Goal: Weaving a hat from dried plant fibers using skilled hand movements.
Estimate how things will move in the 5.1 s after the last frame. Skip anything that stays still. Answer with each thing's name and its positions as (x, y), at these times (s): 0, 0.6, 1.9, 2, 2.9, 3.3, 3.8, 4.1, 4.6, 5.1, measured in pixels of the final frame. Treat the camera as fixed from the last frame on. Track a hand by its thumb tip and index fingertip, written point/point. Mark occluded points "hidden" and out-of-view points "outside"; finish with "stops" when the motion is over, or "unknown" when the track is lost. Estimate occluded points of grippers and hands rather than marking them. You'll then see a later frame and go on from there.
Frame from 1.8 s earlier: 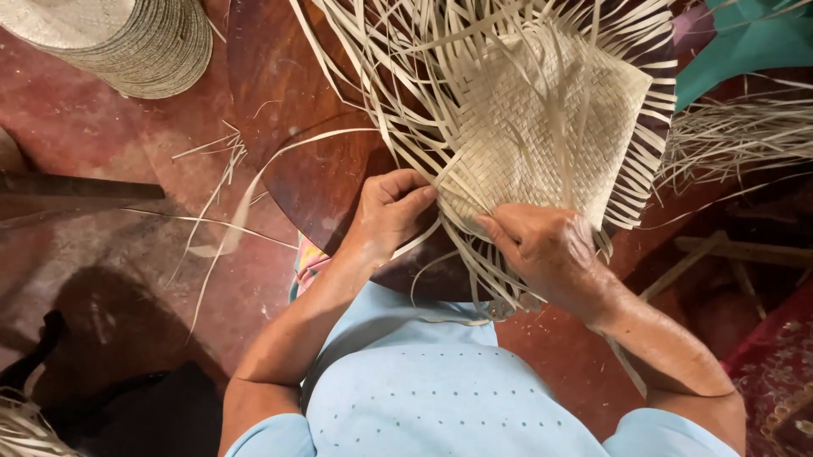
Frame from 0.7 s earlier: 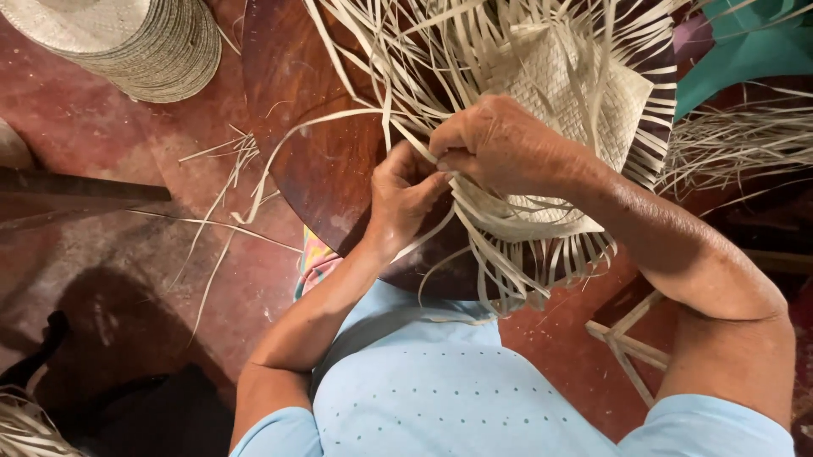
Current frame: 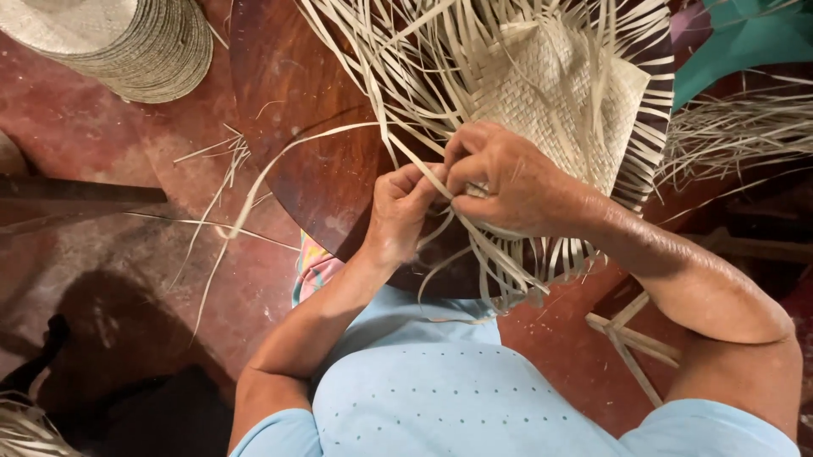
left hand: (453, 166)/(457, 180) (460, 180)/(462, 179) (455, 174)/(454, 193) (452, 175)/(455, 183) (462, 158)/(465, 180) (460, 167)/(465, 175) (468, 173)/(469, 180) (465, 169)/(465, 178) (468, 172)/(470, 175) (464, 166)/(467, 174)
right hand: (455, 205)/(464, 203) (470, 183)/(482, 194) (449, 153)/(458, 160) (453, 155)/(459, 160) (466, 185)/(469, 189) (474, 190)/(497, 176) (487, 190)/(499, 207) (495, 186)/(488, 197) (456, 146)/(469, 161) (459, 136)/(478, 149)

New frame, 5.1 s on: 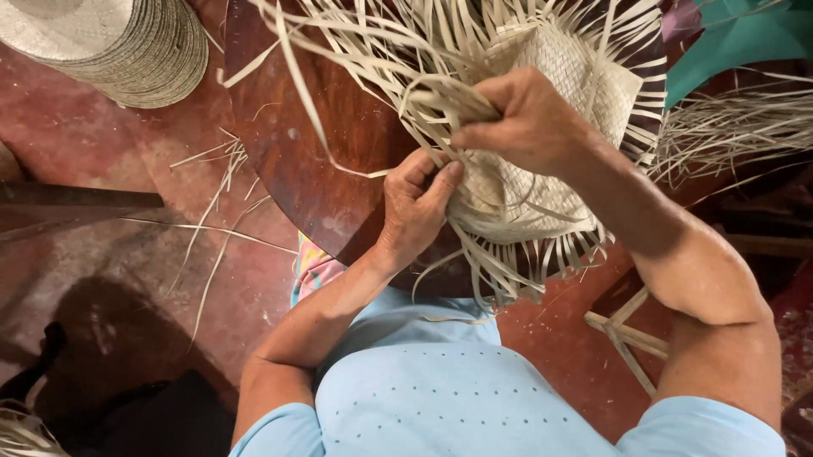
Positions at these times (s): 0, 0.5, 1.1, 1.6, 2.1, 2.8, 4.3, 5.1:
left hand: (459, 163)/(462, 171) (464, 153)/(467, 167) (467, 154)/(472, 161) (465, 158)/(468, 163) (460, 165)/(466, 173) (454, 152)/(456, 168) (371, 77)/(381, 98) (395, 147)/(403, 149)
right hand: (454, 132)/(473, 146) (491, 174)/(502, 173) (495, 153)/(493, 175) (499, 180)/(491, 187) (479, 132)/(437, 116) (451, 129)/(471, 134) (493, 216)/(520, 238) (491, 206)/(502, 208)

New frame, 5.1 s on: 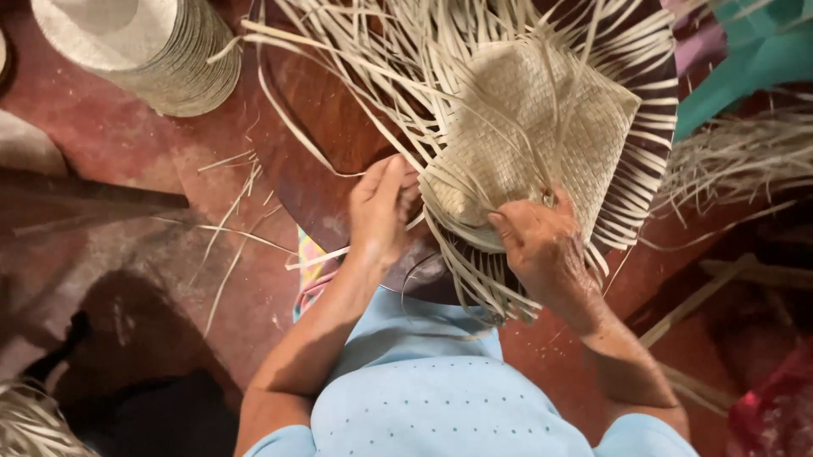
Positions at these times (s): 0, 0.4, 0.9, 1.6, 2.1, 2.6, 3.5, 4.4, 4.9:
partly woven straw hat with loose strands: (531, 140) (537, 140) (539, 136) (538, 131) (545, 141) stops
left hand: (395, 155)/(404, 158) (453, 135)/(449, 141) (447, 133)/(459, 137) (458, 143)/(450, 136) (461, 146)/(449, 133) (457, 141)/(459, 140) (464, 140)/(469, 138) (492, 305)/(485, 294) (435, 179)/(432, 181)
right hand: (487, 218)/(498, 221) (490, 215)/(502, 218) (593, 201)/(622, 166) (478, 153)/(471, 135) (467, 145)/(451, 134) (452, 148)/(455, 148) (494, 185)/(517, 205) (476, 197)/(489, 222) (476, 197)/(487, 225)

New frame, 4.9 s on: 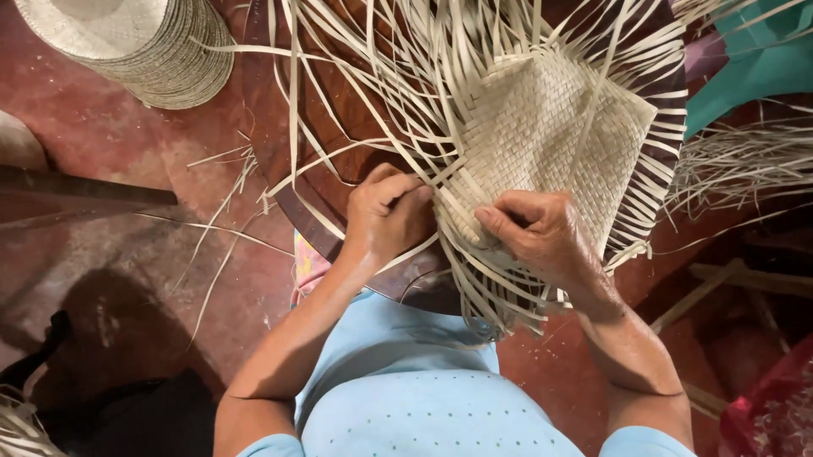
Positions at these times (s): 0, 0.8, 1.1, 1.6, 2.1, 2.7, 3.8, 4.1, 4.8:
left hand: (433, 189)/(429, 191) (444, 208)/(448, 200) (437, 213)/(444, 197) (432, 198)/(443, 183) (440, 195)/(446, 187) (445, 181)/(449, 185) (452, 189)/(453, 188) (451, 184)/(452, 185) (451, 182)/(456, 186)
right hand: (475, 210)/(486, 239) (446, 184)/(453, 197) (426, 179)/(432, 192) (431, 156)/(435, 178) (426, 148)/(451, 176) (463, 205)/(456, 213) (479, 217)/(471, 224) (472, 180)/(452, 192) (460, 169)/(482, 177)

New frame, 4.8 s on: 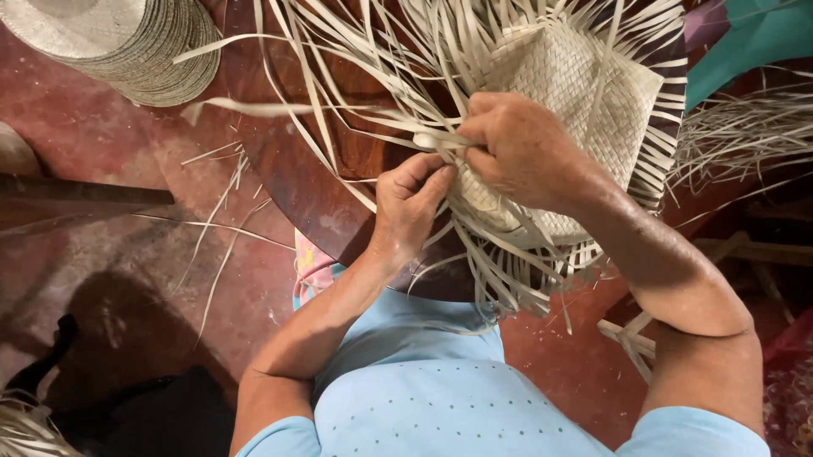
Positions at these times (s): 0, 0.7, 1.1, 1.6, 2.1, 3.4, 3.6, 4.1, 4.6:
left hand: (454, 168)/(460, 171) (465, 161)/(469, 166) (461, 167)/(468, 167) (472, 171)/(467, 178) (456, 162)/(467, 152) (464, 157)/(471, 170) (474, 157)/(476, 170) (476, 157)/(478, 168) (489, 165)/(485, 170)
right hand: (463, 154)/(485, 161) (486, 193)/(493, 200) (483, 178)/(504, 187) (479, 146)/(452, 150) (468, 156)/(488, 170) (499, 171)/(524, 175) (497, 181)/(518, 187) (505, 174)/(526, 184) (501, 147)/(489, 165)

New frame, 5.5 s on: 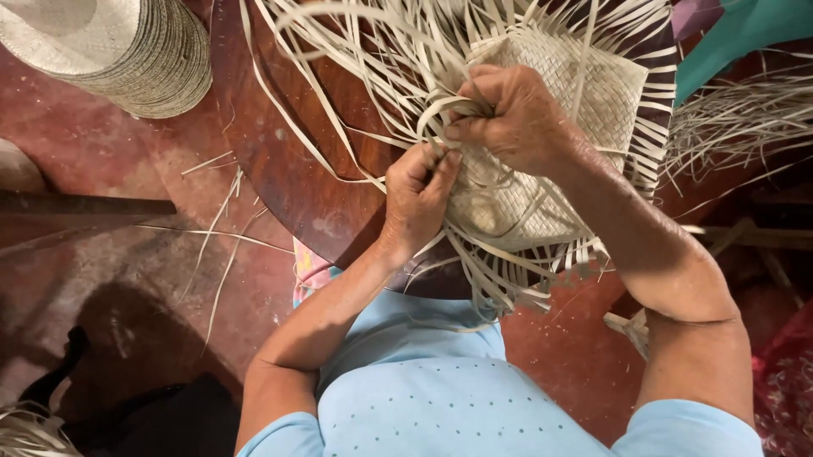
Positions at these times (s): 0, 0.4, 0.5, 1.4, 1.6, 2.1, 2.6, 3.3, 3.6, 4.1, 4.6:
left hand: (456, 155)/(449, 179) (455, 148)/(456, 172) (460, 151)/(459, 171) (463, 146)/(467, 150) (462, 148)/(456, 169) (465, 151)/(463, 158) (294, 36)/(302, 47) (428, 146)/(435, 154) (454, 150)/(443, 143) (462, 152)/(440, 136) (453, 141)/(448, 146)
right hand: (441, 130)/(461, 133) (481, 179)/(497, 184) (480, 182)/(496, 190) (453, 278)/(459, 241) (629, 74)/(675, 54) (479, 202)/(512, 208) (476, 205)/(502, 226) (475, 218)/(498, 234) (476, 170)/(472, 166) (452, 138)/(435, 145) (422, 162)/(431, 157)

